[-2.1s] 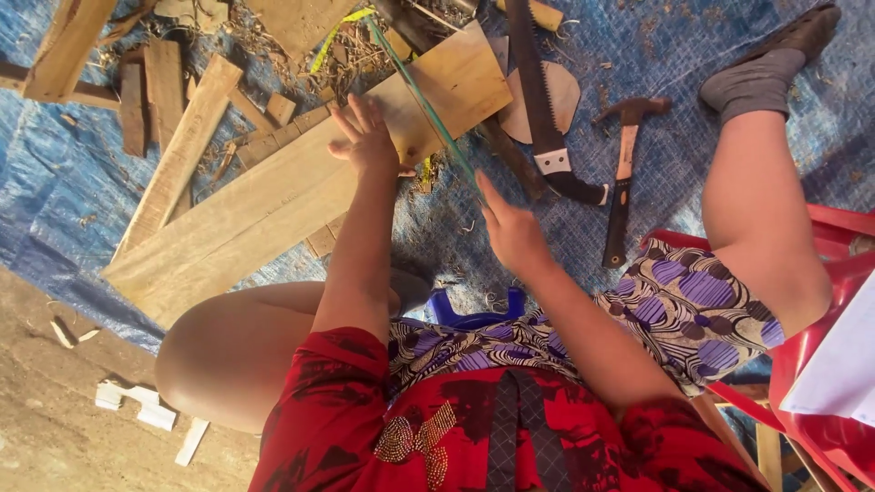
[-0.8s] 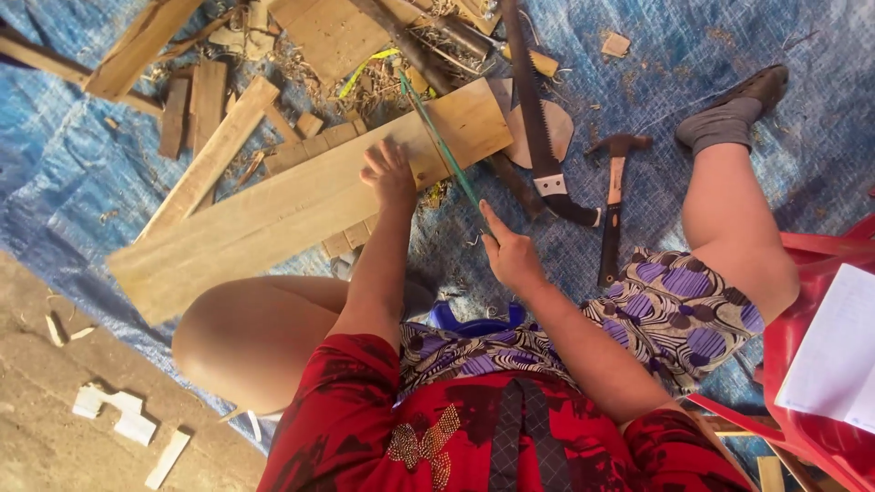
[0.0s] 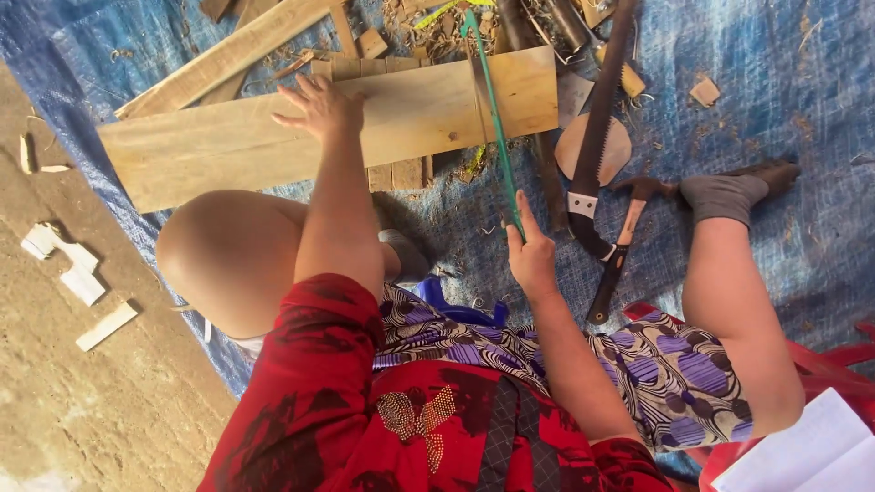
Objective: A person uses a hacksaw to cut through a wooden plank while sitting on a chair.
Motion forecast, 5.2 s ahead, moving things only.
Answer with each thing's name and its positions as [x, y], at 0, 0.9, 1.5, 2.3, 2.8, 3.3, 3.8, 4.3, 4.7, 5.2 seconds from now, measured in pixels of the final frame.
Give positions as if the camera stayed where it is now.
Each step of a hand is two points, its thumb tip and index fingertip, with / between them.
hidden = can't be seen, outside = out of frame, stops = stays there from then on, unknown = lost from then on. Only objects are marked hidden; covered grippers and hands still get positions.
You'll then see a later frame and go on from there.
green hacksaw: [496, 131] [495, 126] [492, 114] [483, 63] [489, 92] [482, 113] [485, 113] [503, 130] [500, 140] [512, 149]
left hand: [366, 93]/[314, 72] [453, 164]/[450, 72] [454, 160]/[449, 73] [454, 165]/[451, 81] [456, 164]/[448, 73] [458, 164]/[450, 72] [458, 164]/[450, 72] [445, 134]/[454, 89] [453, 129]/[454, 90] [456, 126]/[452, 92]
right hand: [511, 228]/[521, 194] [509, 228]/[522, 194] [506, 229]/[516, 196] [493, 163]/[506, 127] [493, 188]/[505, 156] [491, 221]/[506, 190] [487, 215]/[487, 206] [504, 234]/[503, 222] [515, 251]/[514, 237] [527, 259]/[539, 229]

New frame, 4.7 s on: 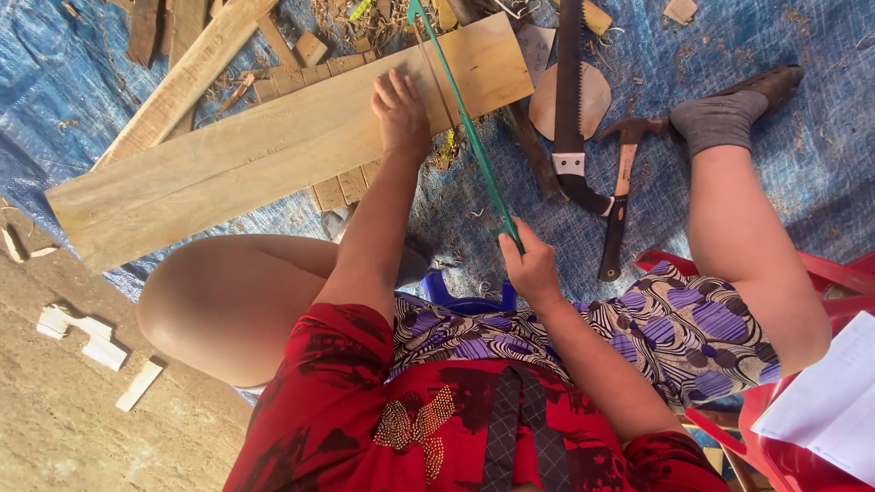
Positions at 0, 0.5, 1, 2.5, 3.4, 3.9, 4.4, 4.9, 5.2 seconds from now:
green hacksaw: [463, 126] [476, 134] [473, 137] [450, 93] [446, 62] [476, 135] [483, 137] [483, 130] [470, 104]
right hand: [503, 238]/[501, 222] [516, 246]/[522, 212] [515, 250]/[520, 212] [489, 200]/[491, 159] [481, 161]/[481, 116] [521, 250]/[525, 210] [532, 259]/[537, 218] [525, 244]/[529, 207] [506, 208]/[510, 174]

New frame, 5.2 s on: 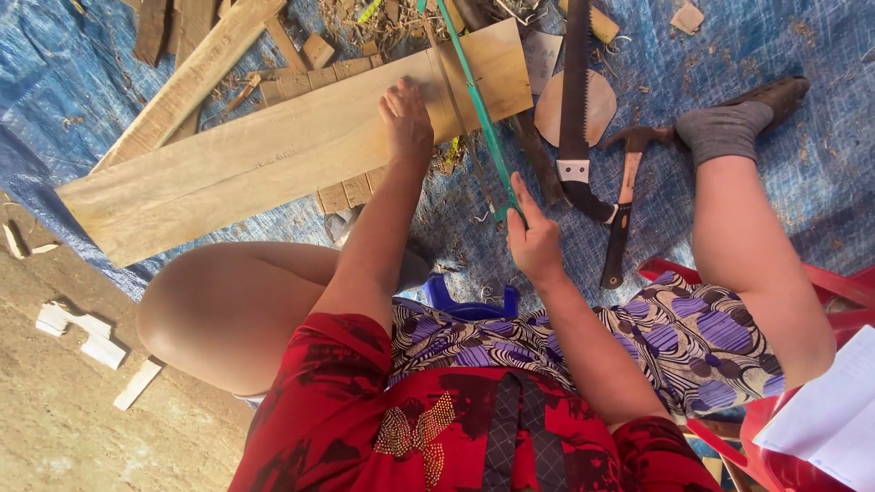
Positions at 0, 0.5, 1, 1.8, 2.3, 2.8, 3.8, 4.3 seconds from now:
green hacksaw: [477, 107] [467, 103] [458, 94] [445, 53] [440, 43] [455, 78] [473, 116] [476, 120]
left hand: [428, 135]/[414, 87] [412, 129]/[417, 82] [437, 155]/[408, 63] [434, 155]/[409, 67] [444, 155]/[410, 65] [439, 158]/[409, 64] [442, 153]/[413, 63] [443, 146]/[411, 56]
right hand: [511, 212]/[516, 177] [506, 205]/[509, 172] [499, 202]/[502, 164] [487, 167]/[485, 129] [479, 153]/[484, 113] [493, 188]/[497, 151] [513, 227]/[517, 192] [520, 235]/[523, 199]

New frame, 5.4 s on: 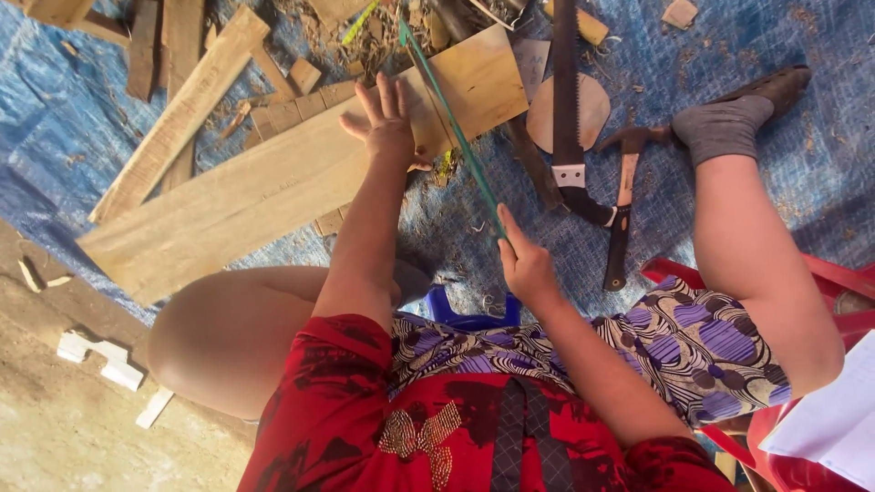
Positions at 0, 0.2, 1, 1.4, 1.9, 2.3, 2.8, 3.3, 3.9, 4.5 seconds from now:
green hacksaw: [455, 131] [431, 88] [455, 130] [450, 108] [457, 129] [464, 143] [645, 154] [510, 169] [483, 170] [479, 175]
left hand: [435, 170]/[398, 81] [435, 170]/[398, 83] [417, 143]/[410, 106] [412, 156]/[413, 107] [417, 160]/[414, 108] [413, 159]/[414, 107] [415, 151]/[410, 92] [424, 140]/[409, 98] stops
right hand: [501, 244]/[504, 209] [473, 187]/[475, 150] [487, 237]/[493, 202] [479, 209]/[486, 172] [491, 238]/[498, 204] [494, 253]/[504, 218] [620, 281]/[655, 247] [559, 294]/[566, 247] [537, 281]/[541, 238] [534, 287]/[538, 243]

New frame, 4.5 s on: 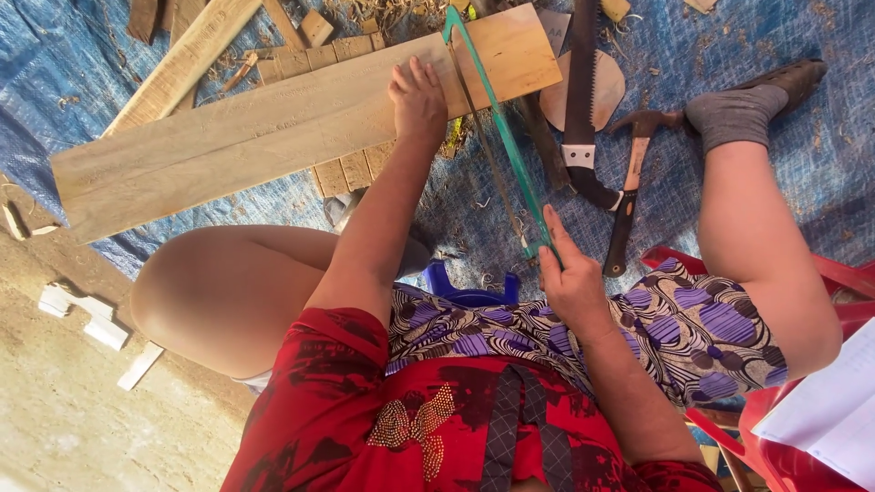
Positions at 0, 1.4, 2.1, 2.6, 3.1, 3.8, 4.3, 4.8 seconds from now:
green hacksaw: [496, 134] [510, 138] [488, 110] [499, 99] [511, 127] [510, 120] [503, 142] [480, 78]
left hand: [437, 109]/[428, 64] [434, 111]/[427, 65] [436, 111]/[428, 64] [436, 108]/[431, 60] [432, 108]/[429, 59] [434, 91]/[425, 55] [437, 112]/[431, 75] [451, 143]/[432, 81]
right hand: [543, 252]/[550, 208] [554, 261]/[560, 219] [525, 226]/[533, 182] [534, 204]/[540, 162] [551, 253]/[559, 208] [547, 244]/[554, 197] [534, 256]/[544, 217] [504, 171]/[512, 139]

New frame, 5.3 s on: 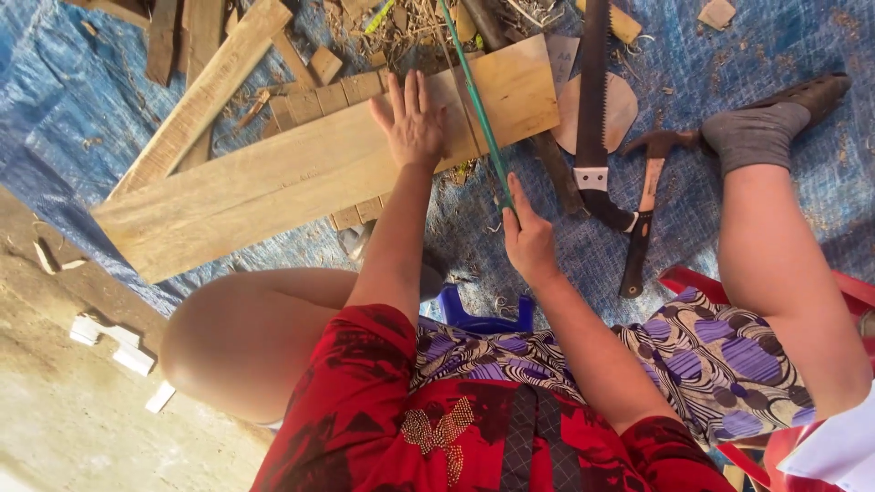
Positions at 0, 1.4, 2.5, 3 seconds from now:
green hacksaw: [476, 104] [465, 83] [488, 129] [493, 133]
right hand: [505, 211]/[513, 179] [496, 185]/[504, 148] [535, 251]/[540, 218] [538, 253]/[538, 221]

